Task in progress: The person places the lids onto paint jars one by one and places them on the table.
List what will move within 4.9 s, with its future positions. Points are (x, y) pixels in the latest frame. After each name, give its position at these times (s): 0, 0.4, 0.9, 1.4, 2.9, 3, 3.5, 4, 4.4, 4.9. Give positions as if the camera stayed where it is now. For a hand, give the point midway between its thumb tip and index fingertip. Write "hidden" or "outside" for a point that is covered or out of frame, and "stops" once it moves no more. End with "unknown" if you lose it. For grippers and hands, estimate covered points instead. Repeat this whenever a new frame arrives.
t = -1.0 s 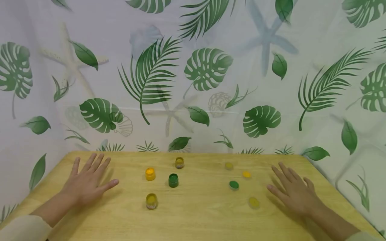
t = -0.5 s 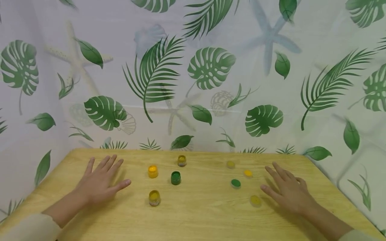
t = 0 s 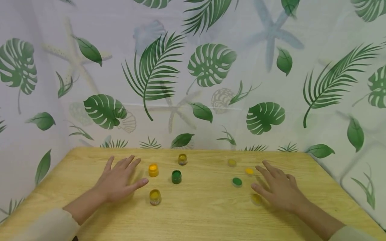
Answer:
olive-yellow paint jar: (155, 197) (155, 197) (155, 197) (155, 198) (155, 198) (155, 199) (155, 197) (157, 196) (167, 196) (185, 200)
olive-yellow jar lid: (257, 199) (257, 199) (257, 199) (257, 199) (256, 196) (256, 196) (256, 194) (250, 194) (241, 196) (228, 197)
left hand: (154, 165) (161, 166) (163, 179) (165, 193) (165, 193) (165, 193) (165, 191) (167, 191) (174, 191) (191, 196)
right hand: (255, 170) (250, 173) (254, 184) (257, 194) (256, 191) (256, 191) (257, 189) (251, 189) (243, 192) (232, 193)

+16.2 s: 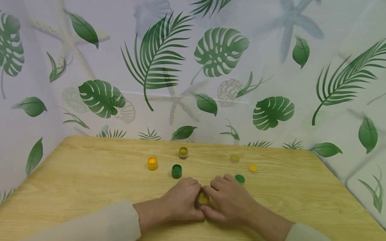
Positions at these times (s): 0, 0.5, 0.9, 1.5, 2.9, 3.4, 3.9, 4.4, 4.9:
olive-yellow paint jar: (203, 200) (203, 201) (202, 202) (203, 201) (221, 154) stops
olive-yellow jar lid: (204, 197) (204, 199) (203, 200) (204, 199) (221, 150) stops
left hand: (206, 199) (205, 199) (205, 199) (206, 200) (179, 184) (180, 171) (182, 170) (183, 170) (187, 172)
right hand: (209, 193) (209, 195) (209, 195) (209, 195) (225, 190) (243, 177) (242, 176) (243, 175) (239, 176)

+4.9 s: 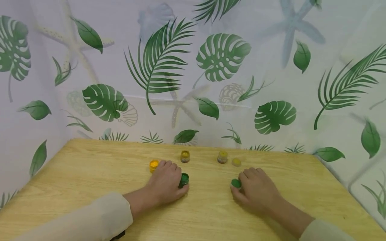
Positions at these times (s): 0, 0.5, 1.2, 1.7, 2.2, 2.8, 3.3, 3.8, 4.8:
green paint jar: (184, 179) (184, 180) (202, 193) (202, 194) (201, 195) (204, 195) stops
green jar lid: (236, 183) (218, 186) (218, 187) (210, 188) (207, 189) (207, 192) (208, 190) (208, 191) (205, 190)
left hand: (189, 176) (190, 178) (205, 189) (206, 191) (205, 192) (207, 191) (209, 189) stops
right hand: (241, 181) (225, 185) (223, 184) (217, 185) (213, 186) (212, 188) (214, 187) (215, 187) (212, 184)

